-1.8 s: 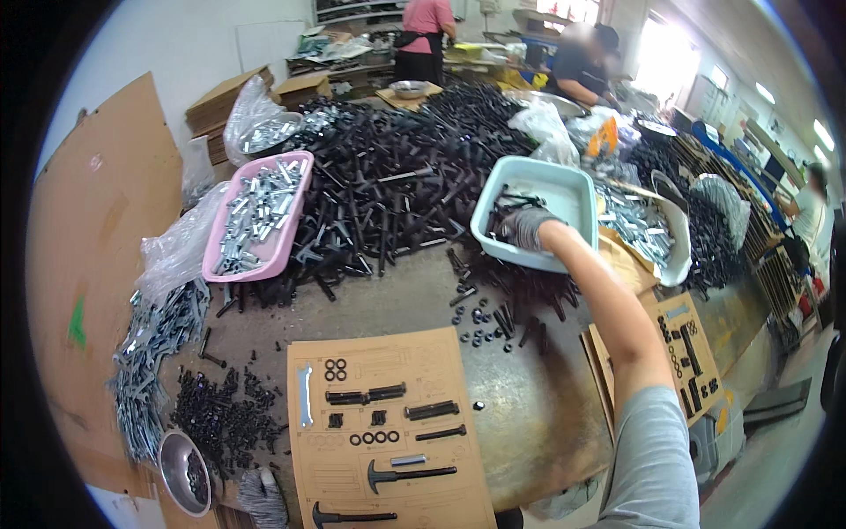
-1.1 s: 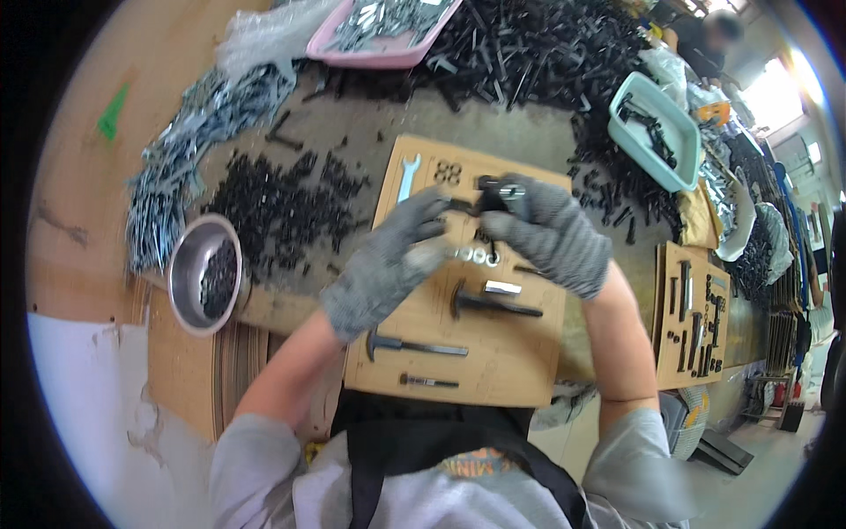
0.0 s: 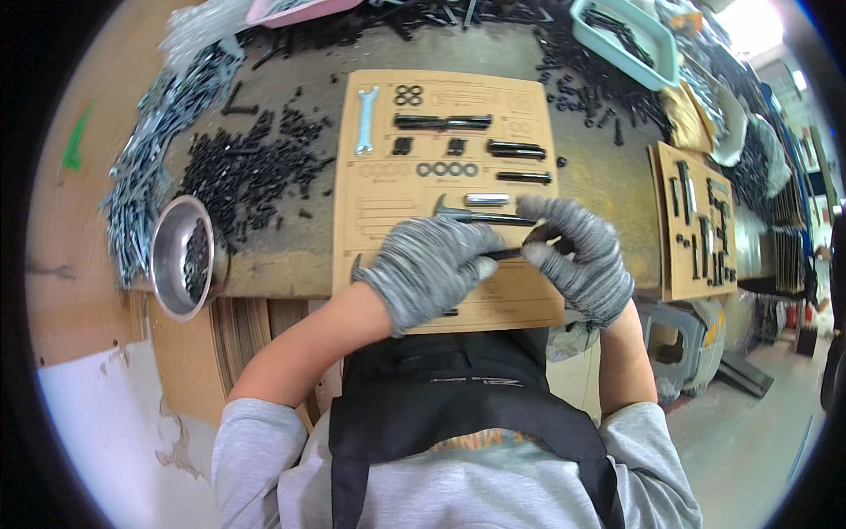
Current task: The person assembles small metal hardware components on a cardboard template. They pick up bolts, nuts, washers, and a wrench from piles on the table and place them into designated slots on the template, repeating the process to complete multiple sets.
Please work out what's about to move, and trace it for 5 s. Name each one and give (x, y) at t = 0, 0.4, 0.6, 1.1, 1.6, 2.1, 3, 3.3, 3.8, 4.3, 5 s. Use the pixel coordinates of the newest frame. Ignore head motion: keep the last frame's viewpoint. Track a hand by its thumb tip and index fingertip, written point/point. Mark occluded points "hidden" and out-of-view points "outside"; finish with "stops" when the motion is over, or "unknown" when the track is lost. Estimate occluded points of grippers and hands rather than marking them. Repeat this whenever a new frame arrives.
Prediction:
silver metal sleeve: (405, 223) (391, 258) (389, 258) (411, 259) stops
left hand: (491, 269)/(496, 245) (480, 269)/(476, 253) (471, 266)/(467, 255) (384, 264)/(377, 250) (381, 267)/(376, 250) (530, 129)/(530, 112) (572, 117)/(569, 110) (473, 67)/(464, 60) (378, 176)/(375, 165) (364, 175)/(358, 156) (537, 91)/(532, 75)
right hand: (525, 246)/(523, 207) (532, 267)/(538, 248) (530, 267)/(533, 251) (438, 265)/(443, 253) (428, 266)/(432, 251) (580, 115)/(582, 105) (582, 130)/(586, 127) (580, 126)/(583, 123) (408, 177)/(407, 171) (460, 142)/(456, 127) (561, 103)/(564, 100)

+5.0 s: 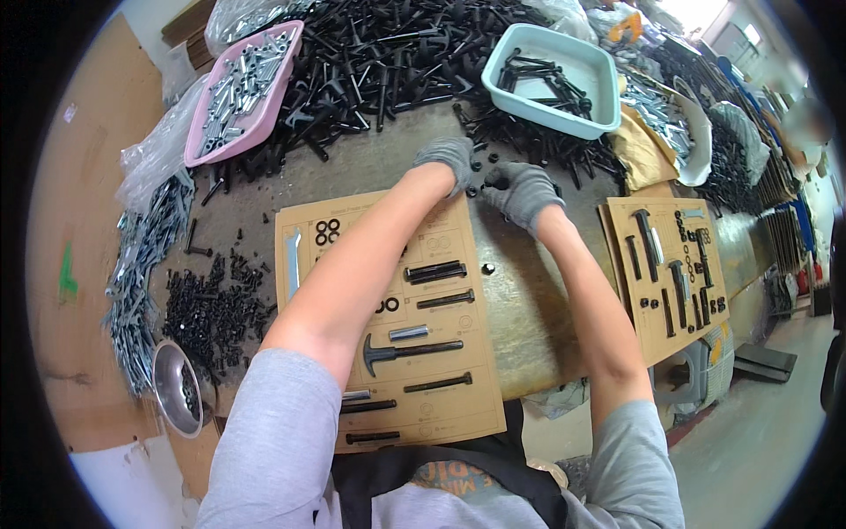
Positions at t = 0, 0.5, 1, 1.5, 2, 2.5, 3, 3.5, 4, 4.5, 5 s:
pair of black nuts: hidden hidden hidden hidden hidden (475, 191) (457, 213) (437, 239) (444, 241) stops
black lock nut: (488, 268) (488, 268) (488, 268) (488, 268) (488, 268) (488, 268) (488, 268) (492, 275) (495, 281) (475, 312) (467, 321)
black lock nut: hidden hidden hidden hidden hidden hidden hidden hidden hidden (419, 341) (431, 409)
left hand: (467, 175)/(461, 157) (452, 164)/(452, 154) (431, 222)/(433, 212) (433, 228)/(427, 194) (444, 194)/(440, 173) (458, 171)/(464, 161) (472, 201)/(477, 192) (412, 195)/(416, 186) (415, 318)/(425, 313) (402, 342)/(417, 330) (402, 400)/(407, 366)
right hand: (488, 189)/(493, 182) (447, 206)/(449, 199) (454, 199)/(446, 190) (450, 220)/(453, 202) (497, 163)/(494, 148) (485, 198)/(476, 184) (493, 224)/(492, 216) (446, 243)/(444, 229) (495, 289)/(494, 278) (478, 315)/(482, 305) (433, 420)/(434, 404)

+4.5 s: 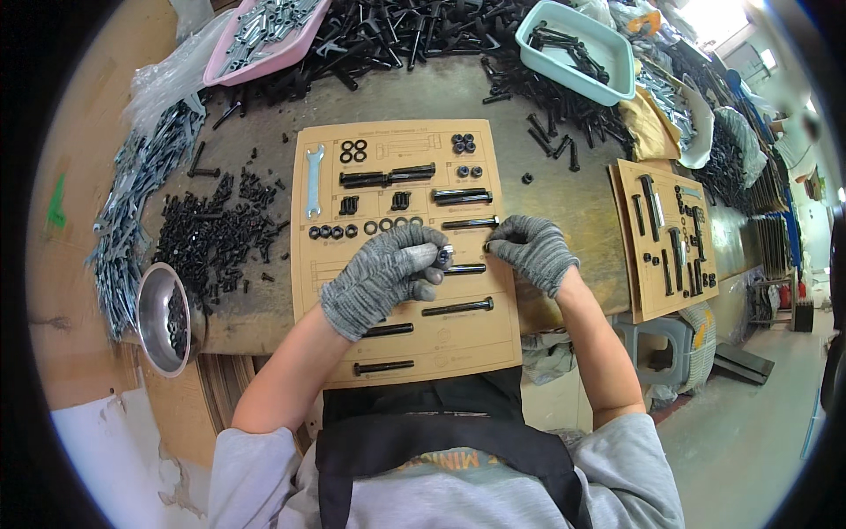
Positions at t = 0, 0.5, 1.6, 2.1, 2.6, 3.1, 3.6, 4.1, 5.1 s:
black lock nut: (446, 254) (450, 332) (441, 334) stops
left hand: (431, 250)/(443, 244) (424, 317)/(428, 283) (300, 353)/(297, 362) (307, 360)/(296, 371) (327, 244)/(322, 220) (318, 249)/(311, 225) (306, 384)/(302, 378) (308, 384)/(301, 379) (307, 387)/(298, 372)
right hand: (492, 247)/(495, 239) (452, 344)/(454, 325) (500, 309)/(496, 300) (447, 359)/(450, 351) (362, 231)/(368, 217) (400, 183)/(401, 176) (490, 124)/(481, 118) (478, 174)/(477, 163) (494, 124)/(484, 122)

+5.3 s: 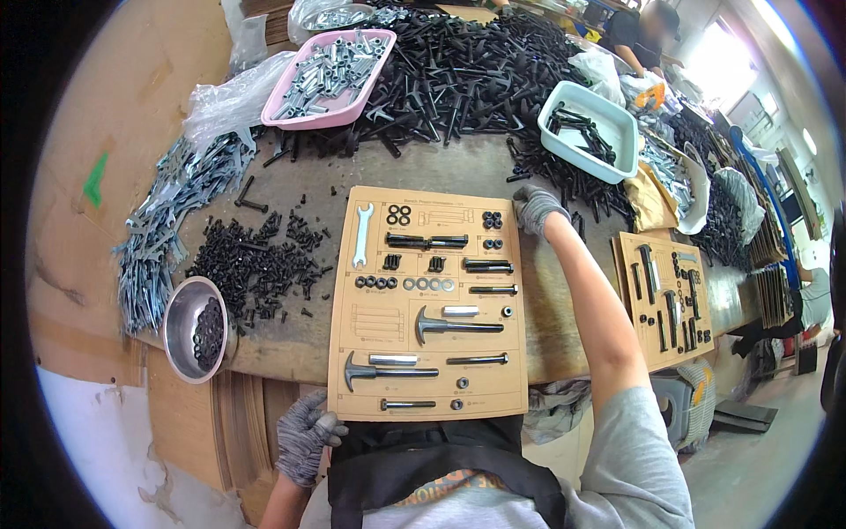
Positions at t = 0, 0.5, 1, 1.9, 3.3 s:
cardboard template with hardware: (428, 302) (439, 286) (454, 279) (548, 304) (648, 308)
left hand: (330, 415)/(326, 398) (331, 379)/(329, 361) (353, 369)/(352, 344) (417, 321)/(424, 286) (613, 228)/(614, 222)
right hand: (518, 203)/(514, 200) (524, 227)/(521, 227) (545, 233)/(543, 225) (635, 307)/(633, 301) (699, 356)/(695, 350)

